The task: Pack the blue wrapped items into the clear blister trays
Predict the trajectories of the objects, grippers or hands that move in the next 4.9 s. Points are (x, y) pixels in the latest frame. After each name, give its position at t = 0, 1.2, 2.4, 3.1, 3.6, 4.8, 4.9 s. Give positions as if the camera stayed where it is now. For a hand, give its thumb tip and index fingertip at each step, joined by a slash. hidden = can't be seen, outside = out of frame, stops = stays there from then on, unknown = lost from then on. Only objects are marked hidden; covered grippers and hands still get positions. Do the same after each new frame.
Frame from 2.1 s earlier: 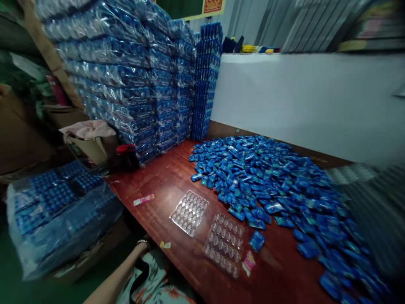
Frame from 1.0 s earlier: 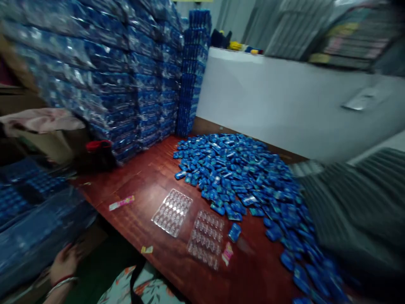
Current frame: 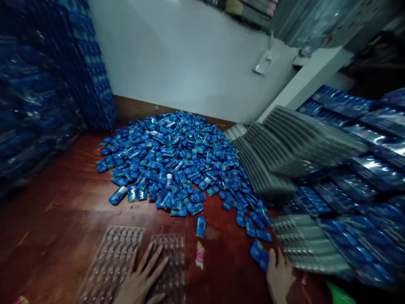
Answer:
clear blister tray: (113, 263) (113, 263) (113, 263) (136, 278) (129, 283) stops
right hand: (273, 245)/(276, 239) (253, 194)/(254, 194) (173, 197)/(171, 185) (146, 214)/(131, 213) (171, 201)/(170, 197) (156, 234)/(153, 222) (152, 232)/(149, 219)

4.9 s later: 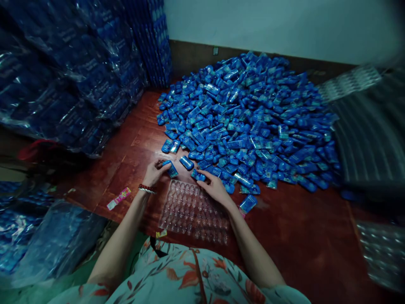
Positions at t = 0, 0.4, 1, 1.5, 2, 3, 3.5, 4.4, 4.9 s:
clear blister tray: (181, 209) (181, 209) (151, 204) (132, 182) (133, 178) stops
clear blister tray: (213, 218) (213, 218) (205, 207) (190, 211) (195, 208) stops
blue wrapped packet: (170, 168) (153, 170) (151, 169) (151, 169) (158, 166) (168, 168) (180, 190) (188, 202) (188, 197)
blue wrapped packet: (199, 176) (196, 177) (196, 177) (196, 177) (194, 173) (204, 189) (211, 199) (210, 206) (207, 207)
blue wrapped packet: (186, 163) (186, 163) (186, 163) (186, 163) (186, 163) (182, 160) (196, 174) stops
left hand: (171, 165)/(168, 162) (155, 166)/(151, 162) (150, 207)/(145, 193) (144, 176)/(134, 168) (162, 158)/(153, 154) (165, 167)/(164, 162) (176, 190)/(179, 184) (183, 208)/(187, 197) (182, 204)/(189, 200)
right hand: (199, 181)/(197, 171) (210, 188)/(207, 179) (197, 221)/(187, 204) (189, 214)/(181, 209) (209, 184)/(190, 177) (182, 165)/(182, 158) (212, 197)/(212, 190) (213, 214)/(208, 199) (211, 215)/(206, 201)

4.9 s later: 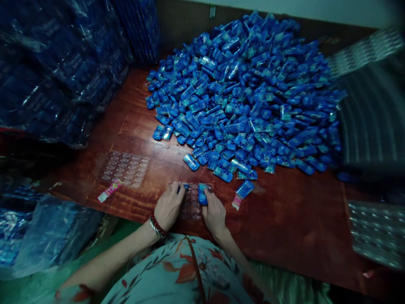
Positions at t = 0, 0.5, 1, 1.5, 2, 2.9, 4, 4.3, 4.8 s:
clear blister tray: (191, 201) (191, 201) (191, 201) (191, 201) (191, 201) (191, 201) (188, 191) (195, 193) (194, 193)
blue wrapped packet: (183, 187) (186, 184) (189, 181) (192, 177) stops
blue wrapped packet: (203, 195) (208, 193) (198, 185) (204, 180) stops
blue wrapped packet: (191, 161) (191, 161) (191, 161) (194, 164) (187, 158) (189, 186) (192, 183) stops
blue wrapped packet: (223, 174) (223, 174) (223, 174) (222, 173) (221, 173) (200, 184) stops
blue wrapped packet: hidden hidden hidden hidden hidden hidden (213, 158) (224, 168) (211, 197)
left hand: (177, 194)/(185, 188) (187, 186)/(189, 185) (190, 186)/(191, 188) (193, 167)/(198, 161) (183, 161)/(186, 155) (182, 187)/(190, 180) (177, 180)/(179, 178) (187, 182)/(183, 183) (207, 162)/(205, 153)
right hand: (207, 202)/(202, 188) (210, 197)/(207, 187) (204, 186)/(199, 187) (221, 178)/(221, 170) (225, 181)/(224, 171) (210, 191)/(201, 184) (207, 167)/(210, 153) (226, 174)/(226, 166) (219, 202)/(215, 194)

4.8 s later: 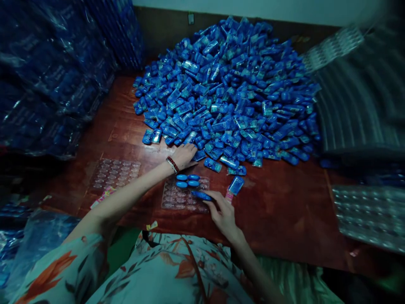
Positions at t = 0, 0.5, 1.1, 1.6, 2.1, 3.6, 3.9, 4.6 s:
blue wrapped packet: (201, 195) (193, 191) (187, 192) stops
blue wrapped packet: hidden (156, 178) (175, 192) stops
blue wrapped packet: (199, 156) (175, 162) (175, 162) (175, 162) hidden (173, 198) stops
blue wrapped packet: (213, 165) (213, 165) (213, 165) (213, 165) (212, 171) (194, 189) stops
blue wrapped packet: (148, 137) (148, 137) (148, 137) (148, 137) (148, 137) (146, 139) (149, 137) (159, 203)
blue wrapped packet: (236, 185) (236, 185) (236, 185) (236, 185) hidden (234, 186) (235, 184) (191, 208)
blue wrapped packet: (156, 136) (156, 136) (156, 136) (156, 136) (156, 136) (156, 136) (156, 138) (160, 153)
left hand: (197, 162)/(195, 153) (153, 182)/(155, 176) (175, 199)/(181, 196) (170, 188)/(177, 180) unknown
right hand: (209, 200)/(204, 193) (203, 197)/(195, 191) (199, 198)/(190, 195) (203, 192)/(200, 182) (211, 174)/(212, 165) (232, 188)/(237, 178) (229, 184)/(236, 180) (201, 215)/(191, 207)

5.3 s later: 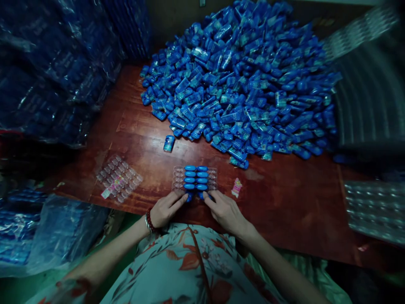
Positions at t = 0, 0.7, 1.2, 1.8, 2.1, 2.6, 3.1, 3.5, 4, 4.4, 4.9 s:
clear blister tray: (195, 183) (194, 177) (195, 177) (195, 177) (195, 177) (195, 177) (195, 177) (194, 175) stops
blue wrapped packet: (188, 197) (190, 186) (186, 183) stops
blue wrapped packet: (202, 196) (201, 185) stops
blue wrapped packet: (169, 144) (169, 144) (172, 144) (185, 197) (186, 195) (188, 192) (190, 191) (187, 191) (182, 187) stops
blue wrapped packet: (239, 163) (239, 163) (239, 165) (230, 183) (229, 181) (229, 181) (229, 181) (229, 181) (229, 179) (230, 181) (238, 175)
blue wrapped packet: hidden hidden (236, 156) (236, 156) (236, 156) (242, 163) (203, 192) (200, 191) (194, 190) stops
blue wrapped packet: hidden hidden hidden hidden hidden hidden hidden hidden (171, 131) (171, 145) (157, 167)
left hand: (178, 204)/(190, 195) (183, 189)/(190, 179) (177, 147)/(175, 137) (183, 202)/(186, 194) (183, 199)/(192, 194) (185, 197)/(190, 190) (185, 198)/(195, 192) (187, 196)/(196, 187) (177, 139)/(173, 132) (172, 147)/(171, 146) (157, 169)/(155, 165)
right hand: (210, 200)/(201, 194) (206, 195)/(201, 182) (235, 164)/(247, 156) (230, 189)/(232, 178) (241, 175)/(236, 169) (241, 165)/(246, 162) (212, 198)/(203, 192) (198, 196)/(194, 192) (226, 180)/(235, 172) (228, 183)/(234, 177) (237, 178)/(240, 171)

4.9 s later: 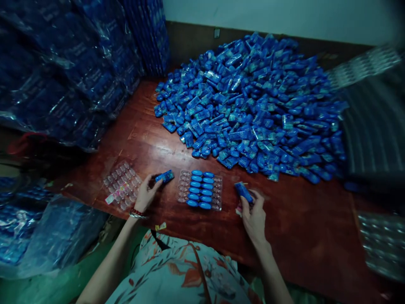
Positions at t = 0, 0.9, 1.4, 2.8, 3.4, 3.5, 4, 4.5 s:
blue wrapped packet: (244, 193) (219, 180) stops
blue wrapped packet: (164, 177) (182, 170) (189, 169) (185, 172) stops
blue wrapped packet: hidden hidden hidden (216, 152) (216, 189) (214, 187) (215, 185) (216, 184)
left hand: (163, 179)/(161, 174) (178, 176)/(181, 167) (178, 175)/(183, 172) unknown
right hand: (243, 196)/(246, 188) (227, 183)/(219, 177) (230, 185)/(219, 177) (219, 151)/(216, 145) (225, 197)/(215, 186) (227, 196)/(214, 186) (218, 188)/(209, 184) (213, 155)/(209, 148)

